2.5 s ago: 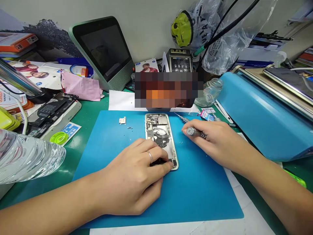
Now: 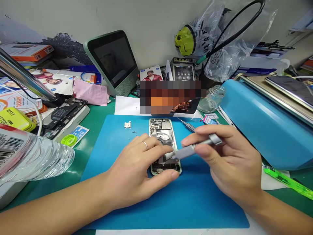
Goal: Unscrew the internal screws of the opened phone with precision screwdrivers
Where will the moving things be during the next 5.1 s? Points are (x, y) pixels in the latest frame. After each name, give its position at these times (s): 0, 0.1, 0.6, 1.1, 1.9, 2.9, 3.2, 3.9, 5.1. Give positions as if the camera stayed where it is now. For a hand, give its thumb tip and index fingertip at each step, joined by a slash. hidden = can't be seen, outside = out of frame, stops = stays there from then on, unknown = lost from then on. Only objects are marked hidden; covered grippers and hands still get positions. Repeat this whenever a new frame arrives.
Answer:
gray precision screwdriver with ringed grip: (193, 149) (192, 157) (181, 171) (186, 158) (196, 137) (194, 139) stops
left hand: (176, 170)/(175, 153) (175, 170)/(178, 154) (175, 172)/(174, 171) (176, 178)/(181, 156) (168, 160)/(171, 159) (169, 160)/(169, 164) (168, 161)/(168, 165) (170, 164)/(168, 161) (166, 160)/(168, 163)
right hand: (192, 144)/(197, 132) (185, 157)/(192, 139) (176, 180)/(198, 155) (185, 164)/(211, 140) (195, 139)/(217, 117) (193, 141)/(216, 119) (192, 142)/(215, 119) (193, 142)/(215, 119) (191, 140)/(212, 118)

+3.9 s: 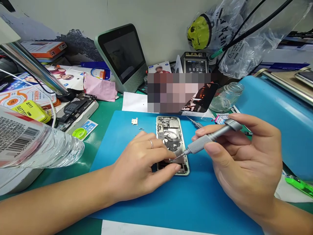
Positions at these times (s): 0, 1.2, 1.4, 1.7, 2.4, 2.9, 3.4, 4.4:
gray precision screwdriver with ringed grip: (206, 139) (206, 139) (206, 139) (207, 138) (220, 139) (212, 136) (213, 135) (214, 150)
left hand: (178, 164)/(176, 162) (175, 160)/(176, 163) (175, 160)/(176, 163) (174, 161)/(176, 165) (180, 184)/(179, 173) (174, 184)/(186, 171) (173, 184)/(185, 175) (172, 183)/(187, 175)
right hand: (206, 143)/(236, 119) (204, 141)/(231, 118) (205, 141)/(232, 119) (205, 140)/(232, 119) (207, 144)/(247, 120) (203, 141)/(231, 116) (204, 139)/(233, 115) (202, 154)/(228, 136)

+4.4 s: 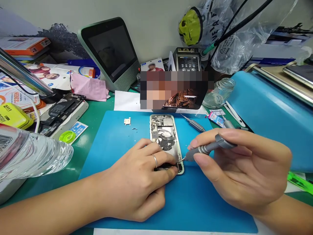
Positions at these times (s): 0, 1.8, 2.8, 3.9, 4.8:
gray precision screwdriver with ringed grip: (206, 148) (199, 153) (197, 158) (200, 157) (201, 156)
right hand: (195, 152)/(219, 134) (194, 153)/(204, 130) (196, 162)/(202, 152) (207, 158)/(209, 145) (202, 160)/(215, 145)

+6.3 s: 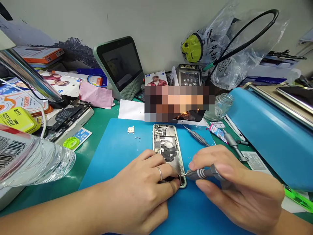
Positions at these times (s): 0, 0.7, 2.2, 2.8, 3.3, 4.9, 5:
gray precision screwdriver with ringed grip: (202, 174) (202, 174) (205, 172) (219, 170) (213, 166) hidden (200, 194)
left hand: (170, 201)/(181, 189) (170, 201)/(183, 187) (170, 198)/(184, 189) (173, 191)/(184, 172) (176, 195)/(176, 182) (173, 203)/(175, 187) (174, 203)/(176, 188)
right hand: (202, 174)/(217, 161) (203, 176)/(213, 161) (203, 176)/(221, 163) (212, 172)/(246, 158) (206, 171)/(231, 153) unknown

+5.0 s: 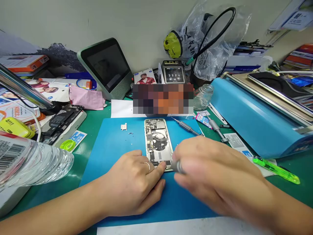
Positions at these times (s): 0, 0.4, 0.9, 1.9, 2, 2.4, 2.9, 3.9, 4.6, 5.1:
gray precision screwdriver with ringed grip: (179, 166) (209, 110) (212, 122) (212, 129) (220, 126) (233, 122) (234, 129) (187, 128) (182, 145) (175, 144)
left hand: (164, 181)/(167, 170) (165, 179)/(165, 168) (165, 179)/(165, 167) (165, 179)/(164, 166) (166, 179)/(165, 165) (166, 179)/(164, 167) (166, 179)/(164, 166) (165, 180)/(162, 166) (167, 166)/(168, 158) (159, 156)/(160, 159)
right hand: (183, 176)/(181, 168) (201, 112)/(198, 107) (199, 127)/(195, 131) (237, 116)/(203, 142) (242, 108)/(216, 144) (262, 104)/(232, 144) (201, 119)/(229, 146) (175, 132)/(178, 115) (169, 149)/(185, 135) (175, 153)/(177, 125)

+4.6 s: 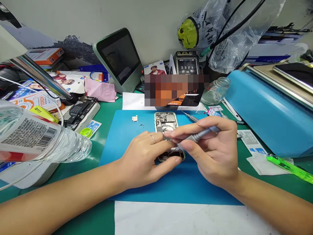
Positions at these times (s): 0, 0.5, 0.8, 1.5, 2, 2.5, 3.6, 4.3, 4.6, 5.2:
gray precision screwdriver with ringed grip: (197, 136) (190, 136) (199, 128) (198, 127) (200, 129) (198, 130) (198, 129) (198, 129) (197, 129) (202, 131)
left hand: (179, 156)/(179, 150) (170, 147)/(171, 150) (173, 148)/(173, 141) (167, 141)/(170, 146) (168, 143)/(170, 147) (169, 143)/(171, 146) (169, 143)/(172, 147) (169, 143)/(172, 146) (171, 145)/(171, 145) (181, 180)/(178, 158)
right hand: (183, 141)/(202, 126) (188, 145)/(194, 117) (195, 132)/(212, 106) (194, 130)/(211, 109) (194, 133)/(214, 111) (193, 132)/(211, 111) (194, 132)/(210, 110) (194, 132)/(209, 111) (193, 133)/(210, 111) (193, 135)/(211, 110)

